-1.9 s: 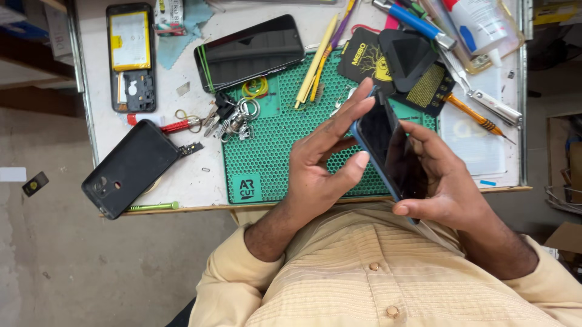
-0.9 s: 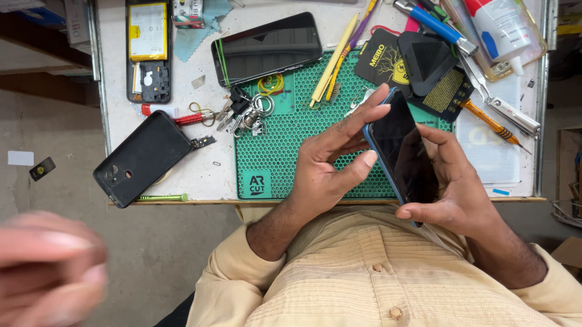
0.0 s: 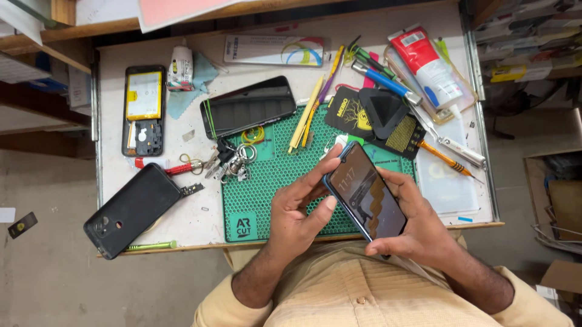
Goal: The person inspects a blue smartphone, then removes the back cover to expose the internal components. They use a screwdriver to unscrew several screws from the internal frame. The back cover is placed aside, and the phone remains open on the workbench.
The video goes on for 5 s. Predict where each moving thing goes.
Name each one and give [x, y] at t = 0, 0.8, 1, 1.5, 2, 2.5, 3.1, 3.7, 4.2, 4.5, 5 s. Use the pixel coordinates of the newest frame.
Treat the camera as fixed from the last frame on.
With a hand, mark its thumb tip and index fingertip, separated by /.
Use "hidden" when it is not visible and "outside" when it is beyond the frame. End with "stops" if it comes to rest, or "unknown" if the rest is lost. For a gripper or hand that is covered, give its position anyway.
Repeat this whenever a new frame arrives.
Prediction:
blue smartphone: [366, 196] [357, 197] [360, 197] [359, 198] [354, 197] [353, 201] [349, 194] [350, 195] [354, 197] stops
left hand: [333, 200]/[334, 161] [323, 200]/[325, 163] [329, 202]/[330, 162] [314, 208]/[316, 169] [308, 205]/[308, 165] [308, 210]/[309, 171] [306, 197]/[307, 157] [309, 201]/[309, 159] [313, 201]/[314, 159] [312, 202]/[313, 160] [308, 208]/[309, 165]
right hand: [368, 254]/[377, 173] [357, 255]/[368, 174] [362, 255]/[375, 173] [351, 257]/[364, 176] [346, 255]/[360, 174] [347, 260]/[360, 178] [341, 248]/[355, 169] [344, 252]/[358, 170] [349, 255]/[363, 170] [349, 255]/[363, 171] [347, 256]/[363, 176]

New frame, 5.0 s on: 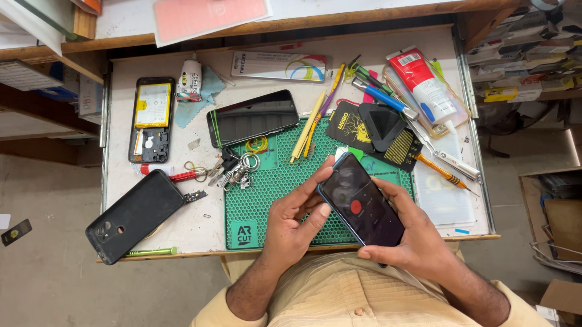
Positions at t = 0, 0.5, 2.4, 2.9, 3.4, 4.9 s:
blue smartphone: [361, 205] [359, 207] [351, 215] [351, 215] [351, 215] [347, 196]
right hand: [359, 255]/[373, 183] [353, 257]/[371, 184] [504, 263]/[577, 223] [473, 258]/[526, 219] [456, 241]/[492, 203] [360, 225]/[370, 185]

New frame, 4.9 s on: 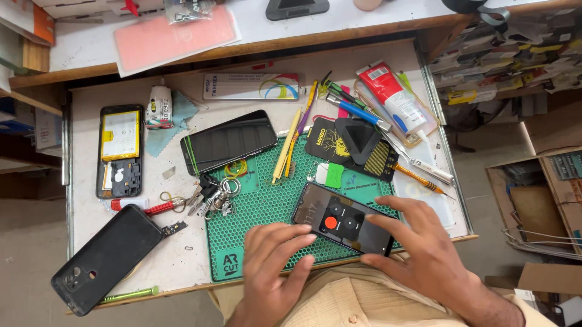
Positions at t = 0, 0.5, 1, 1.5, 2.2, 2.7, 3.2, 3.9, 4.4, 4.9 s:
blue smartphone: [344, 221] [351, 219] [355, 201] [351, 217] [354, 214] [355, 213] [359, 203] stops
left hand: [310, 258]/[307, 240] [314, 246]/[311, 231] [337, 238]/[307, 190] [317, 243]/[302, 207] [320, 242]/[309, 205] [324, 239]/[312, 203] [333, 219]/[324, 188] [322, 219]/[315, 200] [318, 224]/[316, 224] [317, 230]/[318, 231]
right hand: [366, 259]/[373, 217] [363, 249]/[365, 206] [364, 250]/[369, 200] [357, 268]/[365, 215] [356, 266]/[361, 202] [359, 265]/[361, 202] [361, 254]/[367, 191] [352, 237]/[387, 210] [349, 241]/[382, 207] [349, 253]/[380, 199]

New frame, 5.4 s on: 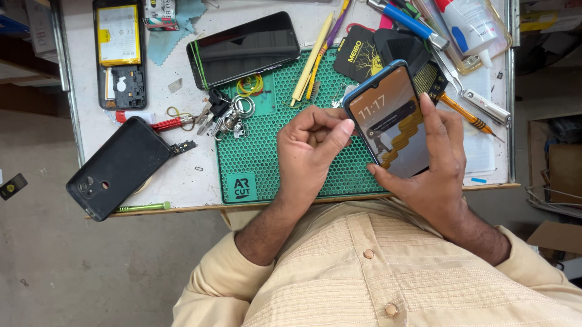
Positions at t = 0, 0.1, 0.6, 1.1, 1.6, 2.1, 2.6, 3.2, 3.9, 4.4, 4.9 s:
blue smartphone: [389, 121] [391, 119] [398, 107] [376, 110] [364, 111] [367, 111] [368, 110] [354, 113] [358, 100] [356, 104] [358, 107]
SIM tray with red SIM card: [337, 114] [336, 114] [281, 113] [243, 134] [237, 140] [236, 143] [237, 141] [226, 148] stops
left hand: [345, 126]/[342, 128] [342, 126]/[340, 128] [264, 114]/[261, 116] [202, 140]/[201, 148] [189, 151]/[183, 162] [203, 148]/[200, 138] [206, 149]/[201, 133] [325, 131]/[335, 102] [345, 136]/[347, 103] [338, 138]/[340, 105] [321, 122]/[318, 89]
right hand: [373, 167]/[426, 94] [373, 165]/[427, 93] [378, 153]/[433, 78] [358, 156]/[399, 93] [349, 157]/[383, 102] [353, 155]/[387, 96] [354, 155]/[391, 91] [353, 165]/[373, 82] [358, 155]/[373, 69] [351, 159]/[373, 71] [353, 163]/[376, 75]

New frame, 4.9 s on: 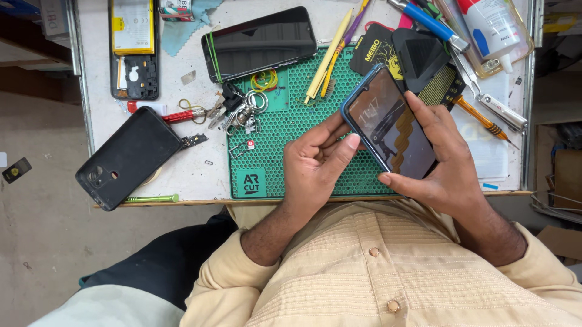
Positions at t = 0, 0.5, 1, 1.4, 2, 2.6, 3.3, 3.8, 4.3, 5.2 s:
blue smartphone: [390, 124] [388, 122] [383, 136] [385, 145] [396, 178] [384, 165] [376, 166] [370, 137] [363, 134] [366, 130]
left hand: [353, 139]/[350, 104] [347, 134]/[347, 103] [336, 142]/[339, 109] [334, 152]/[341, 125] [346, 191]/[358, 166] [337, 171]/[346, 153] [331, 165]/[334, 162] [329, 149]/[339, 119] [326, 145]/[332, 118] [342, 155]/[349, 126]
right hand: [380, 179]/[410, 94] [376, 177]/[407, 91] [376, 184]/[404, 103] [382, 187]/[413, 113] [415, 200]/[409, 152] [406, 186]/[397, 141] [402, 187]/[385, 138] [372, 191]/[391, 105] [358, 185]/[383, 102] [355, 175]/[391, 104]

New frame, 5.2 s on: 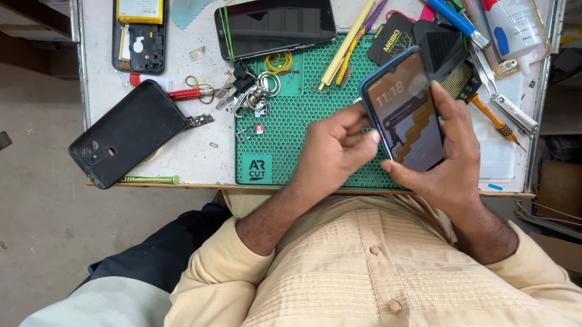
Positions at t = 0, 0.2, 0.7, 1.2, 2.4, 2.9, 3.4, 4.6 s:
blue smartphone: [404, 113] [408, 107] [416, 106] [442, 95] [484, 105] [523, 112] [514, 109] [430, 147]
left hand: [377, 138]/[385, 108] [384, 146]/[395, 116] [396, 170]/[406, 147] [406, 176]/[416, 118] [422, 187]/[447, 125] [430, 185]/[452, 153] [429, 172]/[448, 143] [400, 152]/[406, 122]
right hand: [385, 161]/[435, 85] [387, 159]/[441, 82] [401, 162]/[439, 78] [414, 146]/[458, 67] [448, 149]/[482, 91] [505, 139]/[485, 103] [502, 127]/[473, 116] [419, 163]/[452, 109]

